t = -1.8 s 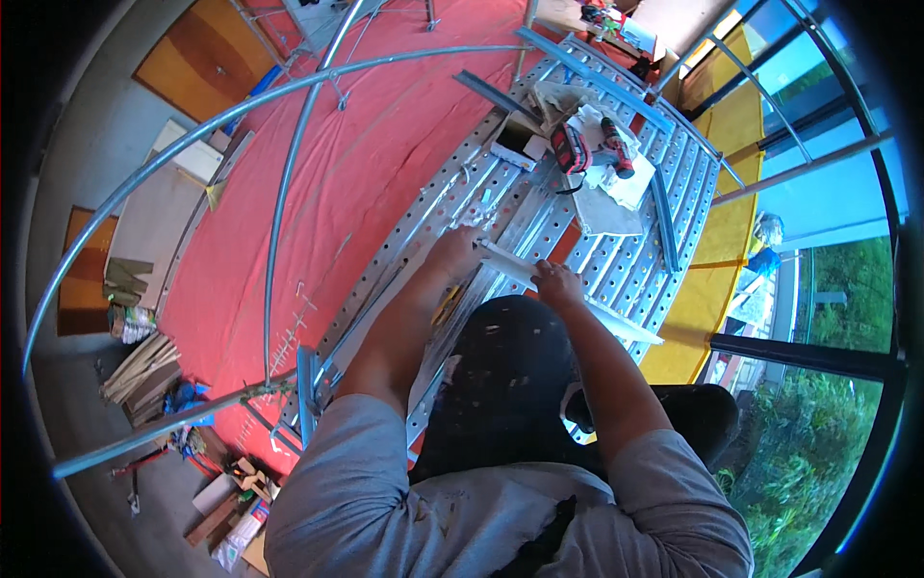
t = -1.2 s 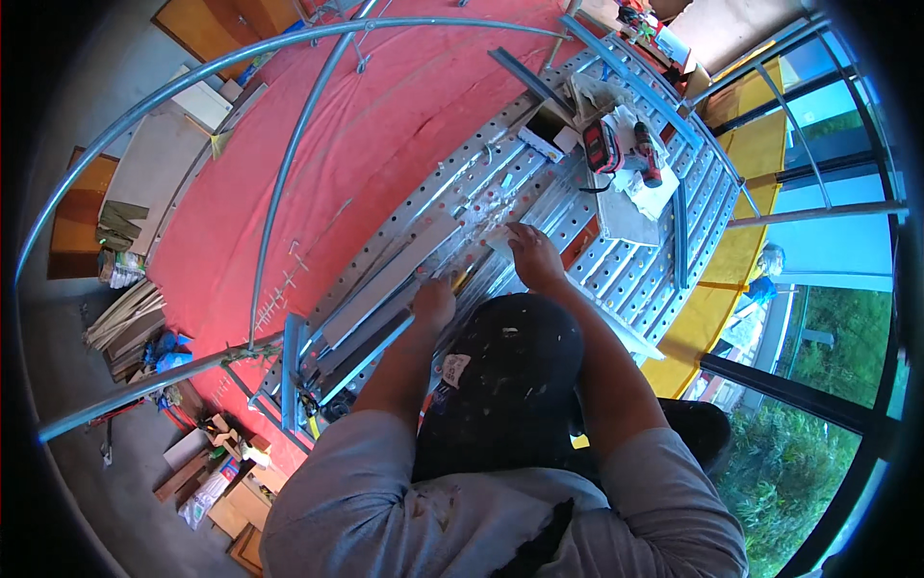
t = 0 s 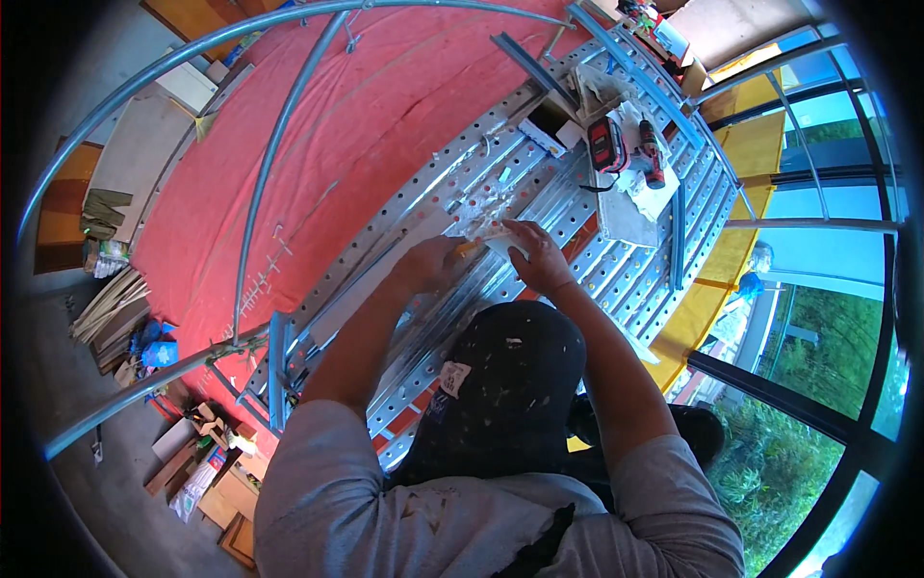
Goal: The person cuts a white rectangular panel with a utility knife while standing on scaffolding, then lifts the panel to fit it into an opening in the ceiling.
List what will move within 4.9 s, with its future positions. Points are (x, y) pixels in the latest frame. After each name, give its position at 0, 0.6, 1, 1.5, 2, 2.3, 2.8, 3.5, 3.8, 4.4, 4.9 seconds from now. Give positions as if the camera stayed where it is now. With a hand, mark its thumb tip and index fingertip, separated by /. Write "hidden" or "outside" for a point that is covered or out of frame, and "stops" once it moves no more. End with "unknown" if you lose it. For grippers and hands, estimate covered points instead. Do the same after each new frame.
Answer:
yellow utility knife: (465, 247) (468, 239) (467, 241) (467, 242) (462, 219) (500, 213) (464, 222) (485, 239) (459, 245) (447, 223) (481, 236)
left hand: (456, 255)/(462, 238) (453, 243)/(462, 232) (452, 248)/(458, 236) (451, 248)/(459, 237) (462, 226)/(460, 214) (509, 229)/(504, 217) (468, 225)/(461, 212) (486, 259)/(485, 237) (484, 253)/(477, 246) (449, 224)/(442, 220) (482, 240)/(477, 231)
right hand: (512, 247)/(505, 219) (512, 252)/(505, 217) (513, 252)/(507, 218) (508, 256)/(506, 216) (508, 244)/(522, 207) (508, 246)/(524, 217) (503, 249)/(510, 240) (498, 268)/(503, 256) (492, 270)/(498, 259) (497, 260)/(501, 250) (507, 257)/(513, 247)

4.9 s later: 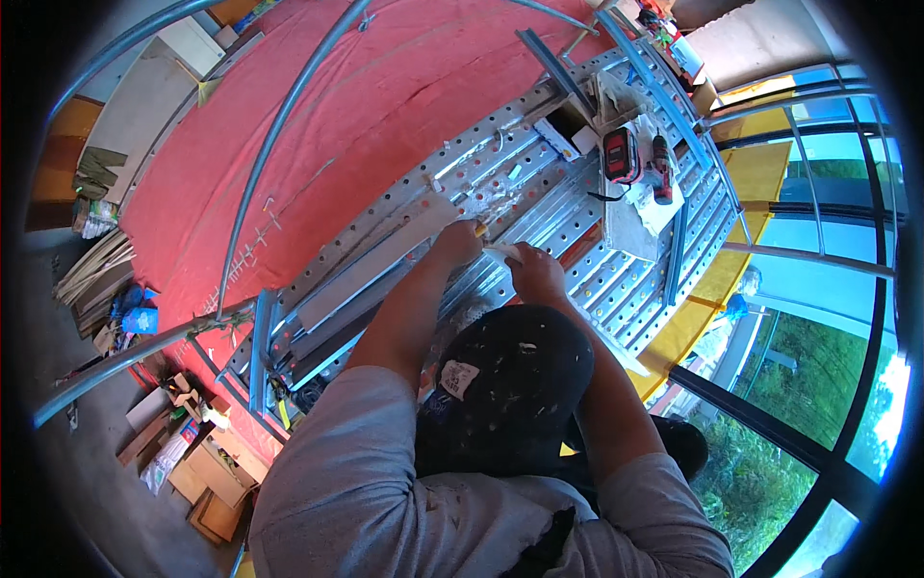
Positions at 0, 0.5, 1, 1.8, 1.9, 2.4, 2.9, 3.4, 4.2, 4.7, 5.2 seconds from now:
yellow utility knife: (478, 231) (449, 213) (463, 270) (484, 255) (458, 261) (454, 266) (449, 273) (482, 235) (464, 223) (474, 218) (452, 209)
left hand: (476, 234)/(471, 225) (464, 220)/(449, 214) (468, 274)/(459, 261) (480, 263)/(472, 247) (462, 274)/(455, 260) (461, 269)/(452, 256) (446, 279)/(440, 267) (470, 237)/(475, 221) (476, 235)/(464, 221) (492, 228)/(486, 225) (469, 215)/(454, 208)

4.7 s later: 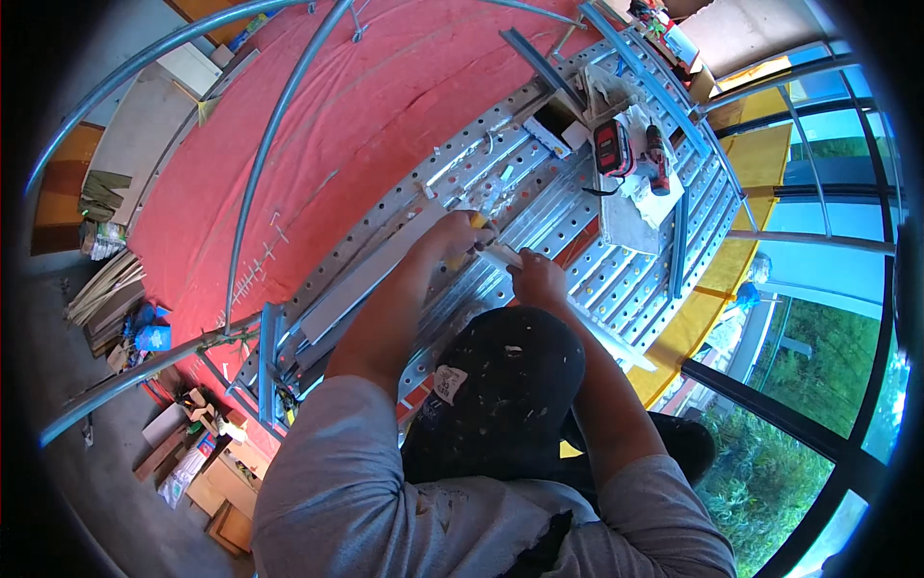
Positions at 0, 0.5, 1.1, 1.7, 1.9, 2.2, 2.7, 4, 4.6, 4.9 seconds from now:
white rectangular panel: (577, 309) (581, 308) (581, 307) (590, 309) (573, 305) (588, 309) (571, 302) (574, 273) (672, 223) (709, 213)
yellow utility knife: (476, 223) (457, 215) (476, 265) (491, 257) (447, 279) (482, 267) (449, 268) (442, 274) (497, 264) (497, 264)
left hand: (494, 232)/(489, 230) (472, 220)/(457, 213) (482, 269)/(472, 261) (485, 267)/(479, 256) (454, 276)/(446, 273) (476, 272)/(472, 260) (458, 270)/(449, 264) (438, 283)/(429, 261) (504, 156)/(487, 127) outside
right hand: (511, 265)/(521, 258) (516, 263)/(525, 254) (510, 262)/(522, 253) (522, 262)/(533, 254) (503, 259)/(515, 251) (515, 263)/(526, 255) (504, 261)/(514, 252) (566, 246)/(575, 226) (678, 186)/(680, 168) (721, 186)/(721, 170)

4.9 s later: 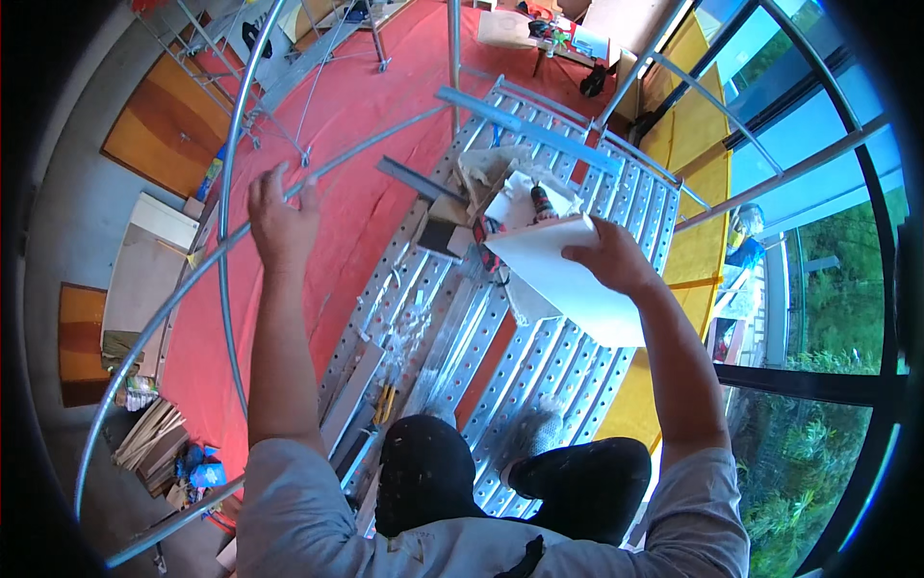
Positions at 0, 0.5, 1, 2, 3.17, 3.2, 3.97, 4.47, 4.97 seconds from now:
white rectangular panel: (569, 282) (610, 325) outside (440, 403) hidden hidden hidden hidden hidden
left hand: (312, 177)/(288, 160) (371, 290)/(351, 252) outside/(487, 561) (204, 291)/(193, 278) unknown
right hand: (568, 251)/(574, 226) (631, 328)/(646, 301) (633, 560)/(647, 470) (750, 479)/(747, 463) unknown

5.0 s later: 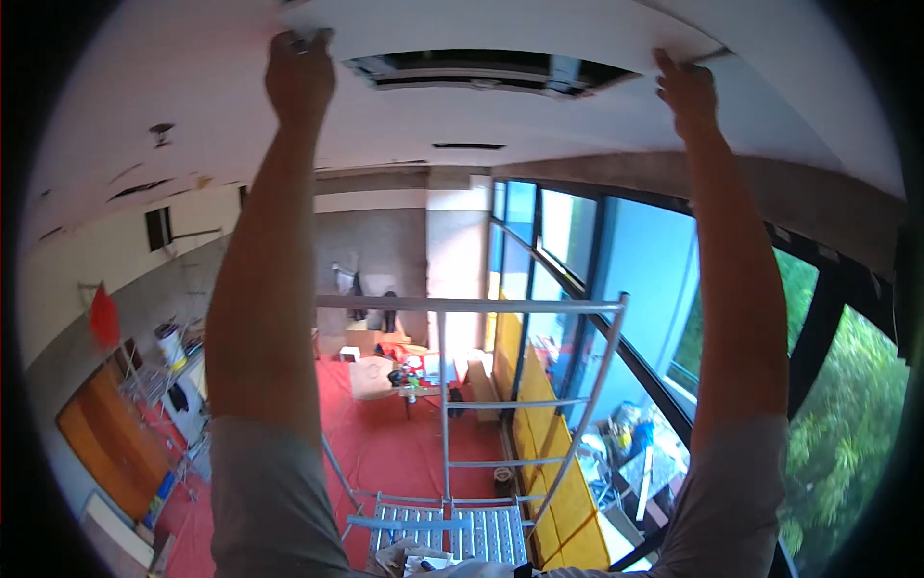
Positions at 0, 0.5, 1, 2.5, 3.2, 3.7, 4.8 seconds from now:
white rectangular panel: (491, 25) (501, 13) (500, 14) (506, 15) (508, 13) (498, 8) (492, 8)
left hand: (373, 17)/(334, 20) (329, 25)/(303, 32) (324, 25)/(301, 36) (326, 27)/(299, 33) (330, 27)/(311, 44) (331, 24)/(315, 42) (330, 26)/(312, 32)
right hand: (694, 70)/(711, 69) (655, 49)/(684, 64) stops

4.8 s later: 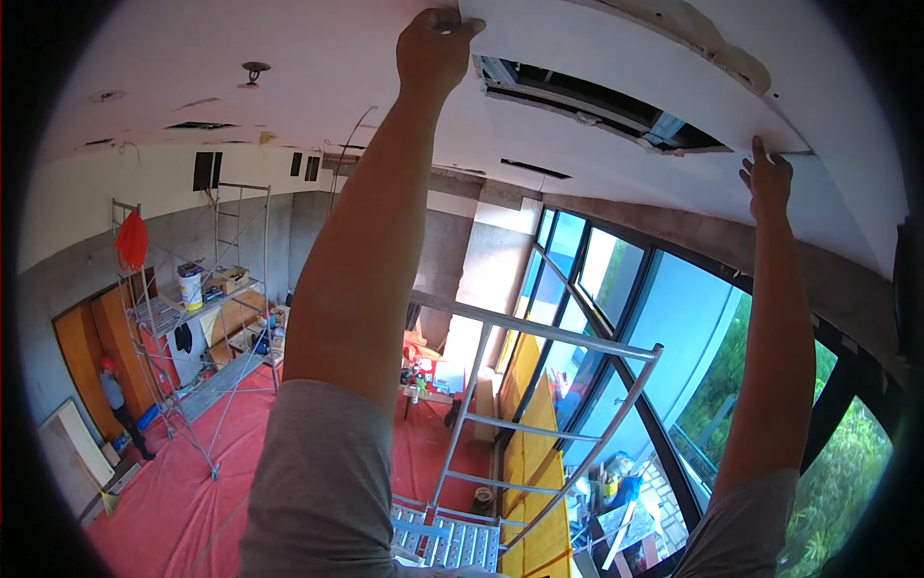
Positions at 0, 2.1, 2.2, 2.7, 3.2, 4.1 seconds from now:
white rectangular panel: (628, 55) (623, 60) (642, 60) (626, 66) (606, 155) (420, 550)
left hand: (481, 19)/(457, 19) (473, 29)/(450, 27) (487, 25)/(461, 22) (474, 16)/(441, 11) (472, 63)/(447, 55) (369, 530)/(362, 526)
right hand: (752, 133)/(766, 150) (742, 153)/(745, 135) (756, 144)/(759, 145) (738, 126)/(742, 143) (766, 169)/(763, 150) (460, 538)/(482, 508)

